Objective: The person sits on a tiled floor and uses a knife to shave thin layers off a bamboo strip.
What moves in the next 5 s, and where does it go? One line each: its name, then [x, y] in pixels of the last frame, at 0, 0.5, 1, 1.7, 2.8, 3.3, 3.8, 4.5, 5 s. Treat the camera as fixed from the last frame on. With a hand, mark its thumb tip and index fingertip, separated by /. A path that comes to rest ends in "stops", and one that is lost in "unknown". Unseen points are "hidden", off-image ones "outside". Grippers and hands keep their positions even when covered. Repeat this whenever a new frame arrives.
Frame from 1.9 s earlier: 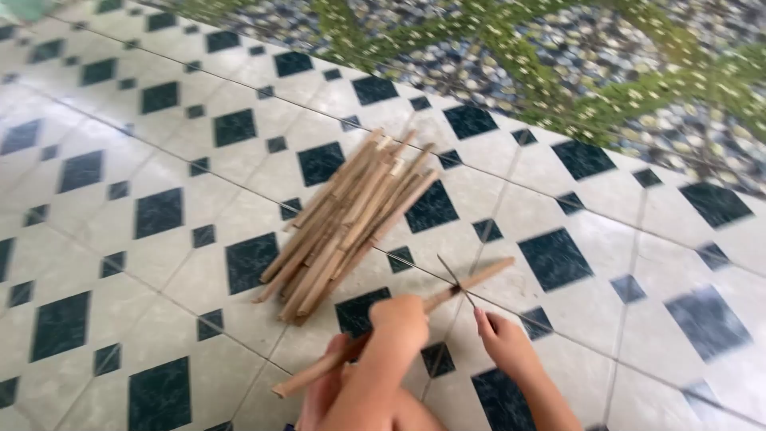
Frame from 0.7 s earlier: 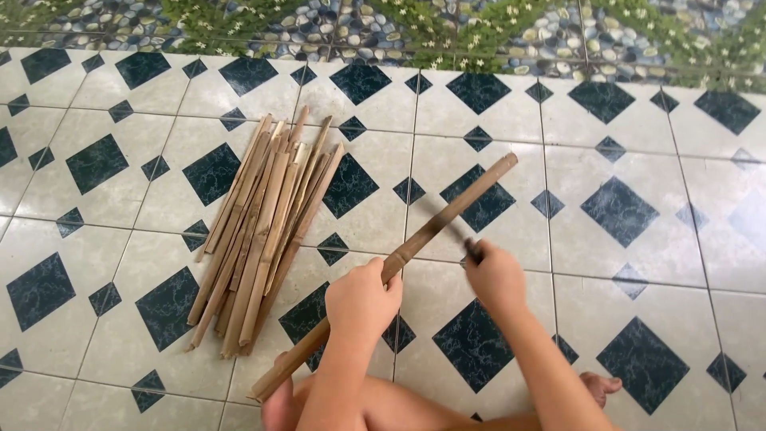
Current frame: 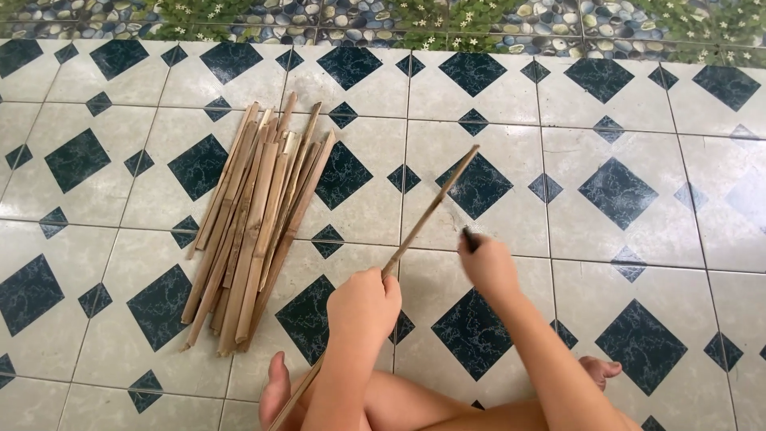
split bamboo strip: [390, 265] [401, 280] [390, 262] [400, 260] [404, 266] [401, 266] [399, 270] [392, 267] [398, 262]
black-handled knife: [463, 227] [437, 229] [446, 224] [422, 227] [490, 238] [506, 337] [506, 371] [441, 221] [441, 226]
left hand: [383, 281]/[382, 297] [392, 291]/[391, 306] [385, 280]/[382, 288] [408, 266]/[402, 301] [408, 274]/[400, 301] [404, 277]/[395, 288] [402, 281]/[394, 291] [392, 282]/[379, 292] [389, 277]/[379, 284]
right hand: [459, 242]/[465, 251] [451, 259]/[455, 264] [441, 256]/[448, 261] [435, 259]/[438, 243] [526, 284]/[536, 256] [515, 383]/[523, 363] [477, 418]/[487, 403] [451, 244]/[465, 261] [450, 255]/[460, 277]

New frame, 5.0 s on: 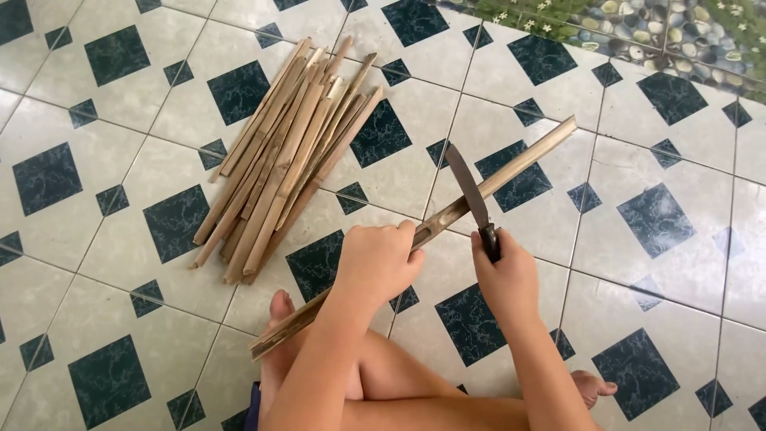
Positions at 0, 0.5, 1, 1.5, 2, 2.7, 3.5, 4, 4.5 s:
split bamboo strip: [425, 231] [423, 235] [419, 234] [419, 228] [418, 230] [431, 221] [440, 228] [442, 235] [447, 233]
black-handled knife: [476, 204] [441, 229] [442, 231] [492, 205] [486, 214] [531, 205] [536, 214] [478, 235] [538, 205]
left hand: [413, 244]/[401, 248] [413, 250]/[400, 250] [412, 251]/[398, 242] [406, 247]/[398, 223] [416, 241]/[403, 223] [424, 238]/[401, 234] [428, 244]/[411, 222] [426, 242]/[418, 223] [425, 240]/[420, 220]
right hand: [479, 235]/[484, 259] [456, 258]/[465, 272] [467, 262]/[475, 265] [506, 247]/[512, 246] [487, 252]/[487, 265] [523, 240]/[520, 260] [533, 244]/[530, 262] [505, 259]/[514, 262] [547, 236]/[563, 248]

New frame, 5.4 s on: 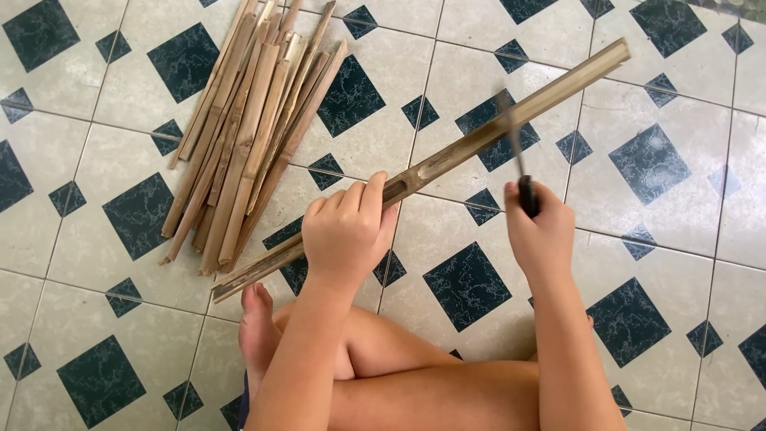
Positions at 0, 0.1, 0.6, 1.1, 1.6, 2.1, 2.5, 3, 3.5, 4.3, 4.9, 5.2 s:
split bamboo strip: [412, 178] [414, 179] [421, 180] [416, 185] [417, 190] [425, 199] [424, 206] [430, 208] [429, 208] [429, 210] [419, 208] [418, 212]
black-handled knife: [517, 152] [507, 156] [461, 176] [524, 146] [568, 139] [544, 138] [515, 143] [532, 135] [527, 136] [520, 140] [502, 143] [509, 140]
left hand: [399, 194]/[380, 175] [398, 194]/[383, 175] [396, 202]/[390, 177] [394, 206]/[390, 178] [391, 206]/[389, 177] [394, 205]/[398, 184] [398, 201]/[402, 189] [402, 204]/[408, 196] [401, 202]/[407, 197] [401, 206]/[407, 197] [394, 214]/[394, 205] [391, 219]/[391, 207]
right hand: [507, 186]/[512, 216] [499, 190]/[501, 220] [477, 207]/[490, 200] [523, 189]/[528, 191] [550, 185]/[551, 190] [534, 191]/[536, 191] [511, 189]/[512, 195] [516, 183]/[517, 189] [512, 185]/[512, 190] [508, 187]/[508, 194] [496, 194]/[496, 200] [499, 197]/[497, 198]

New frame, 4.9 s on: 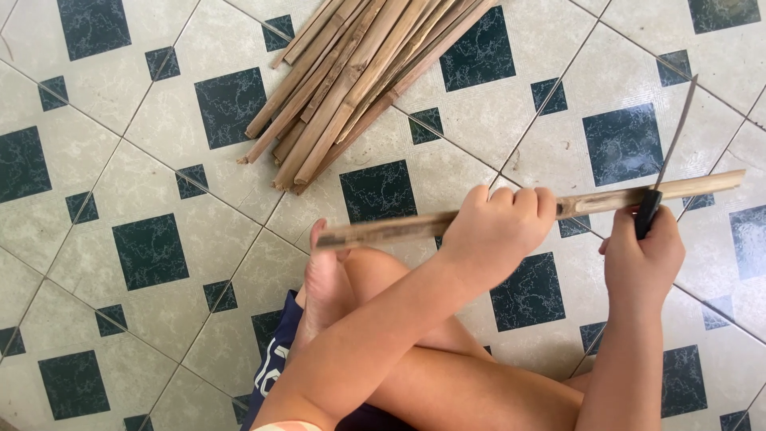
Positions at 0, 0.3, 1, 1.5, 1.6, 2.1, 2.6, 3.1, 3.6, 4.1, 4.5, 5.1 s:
split bamboo strip: [557, 208] [559, 214] [546, 204] [553, 187] [554, 187] [560, 192] [561, 194] [561, 196] [559, 192] [548, 188] stops
black-handled knife: [667, 162] [680, 161] [592, 175] [604, 178] [617, 177] [600, 184] [605, 184] [605, 187] [604, 186] [575, 190] [570, 190] [556, 190]
left hand: [519, 202]/[528, 195] [518, 208]/[530, 197] [507, 199]/[520, 184] [510, 175]/[522, 165] [512, 174]/[526, 163] [516, 175]/[533, 164] [524, 176]/[534, 166] [523, 179]/[534, 170] [516, 180]/[533, 165] [512, 184]/[537, 170] [508, 195]/[532, 171] [513, 201]/[530, 184]
right hand: [627, 214]/[624, 221] [630, 220]/[629, 220] [583, 221]/[590, 222] [573, 219]/[581, 241] [581, 219]/[591, 237] [559, 221]/[573, 246] [557, 222]/[573, 242] [558, 223]/[572, 243] [560, 221]/[570, 241] [560, 223]/[561, 246] [558, 224]/[556, 244] [566, 225]/[565, 233]

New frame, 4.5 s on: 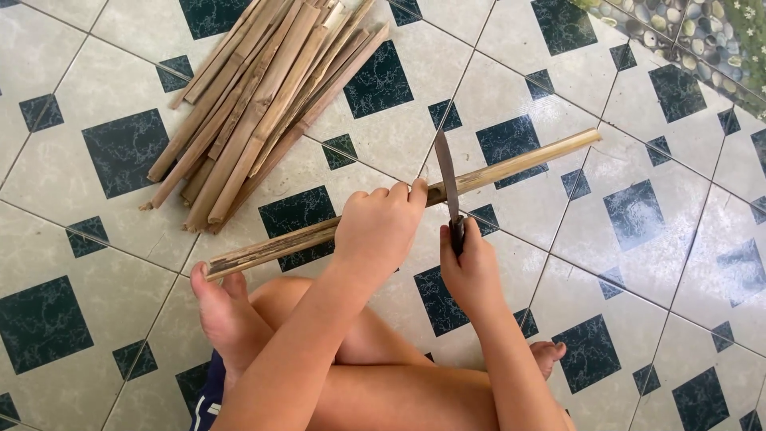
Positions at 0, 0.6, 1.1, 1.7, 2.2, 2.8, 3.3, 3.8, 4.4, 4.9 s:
split bamboo strip: [430, 195] [428, 198] [427, 201] [424, 210] [437, 213] [448, 219] [448, 222] [454, 234] [430, 213] [420, 214]
black-handled knife: [451, 195] [442, 196] [440, 194] [460, 205] [471, 209] [480, 208] [477, 209] [591, 172] [444, 209] [516, 165]
left hand: [401, 205]/[416, 182] [405, 210]/[417, 194] [417, 213]/[419, 198] [420, 220]/[417, 205] [431, 228]/[420, 221] [434, 238]/[427, 227] [433, 243]/[428, 226] [437, 251]/[428, 244] [418, 230]/[410, 215] [401, 235]/[401, 207]
right hand: [447, 225]/[448, 243] [455, 226]/[455, 233] [460, 226]/[464, 227] [464, 221]/[470, 233] [477, 222]/[478, 224] [487, 217]/[488, 248] [504, 205]/[494, 239] [565, 196]/[550, 216] [460, 228]/[457, 230] [504, 196]/[491, 216]

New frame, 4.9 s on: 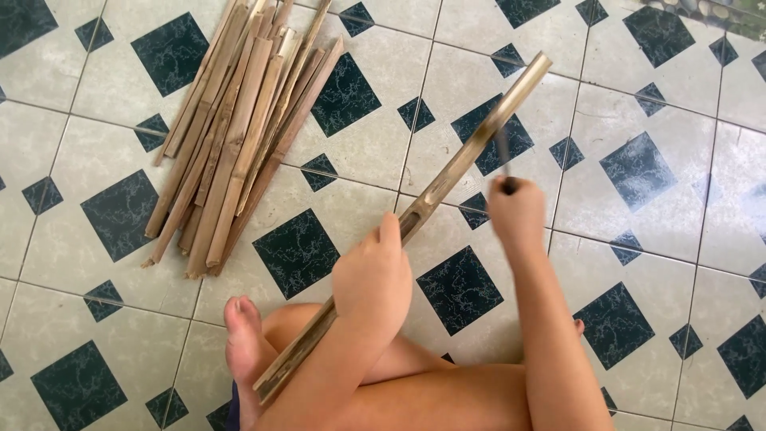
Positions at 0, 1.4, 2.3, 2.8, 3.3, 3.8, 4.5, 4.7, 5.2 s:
split bamboo strip: [409, 223] [406, 222] [411, 233] [418, 234] [416, 237] [390, 213] [389, 217] [382, 217] [383, 221]
black-handled knife: [503, 150] [448, 180] [477, 158] [491, 165] [572, 142] [390, 199] [389, 199] [383, 197] [413, 175]
left hand: [395, 247]/[390, 220] [392, 247]/[394, 226] [405, 253]/[402, 246] [439, 239]/[411, 261] [430, 249]/[399, 261] [391, 220]/[380, 219] [389, 226]/[380, 221] [386, 224]/[376, 222] [384, 231]/[373, 224]
right hand: [498, 183]/[490, 206] [474, 184]/[472, 208] [486, 187]/[481, 201] [504, 190]/[504, 205] [546, 169]/[547, 186] [421, 228]/[424, 225] [416, 224]/[425, 226] [414, 223]/[421, 222] [432, 211]/[441, 212]

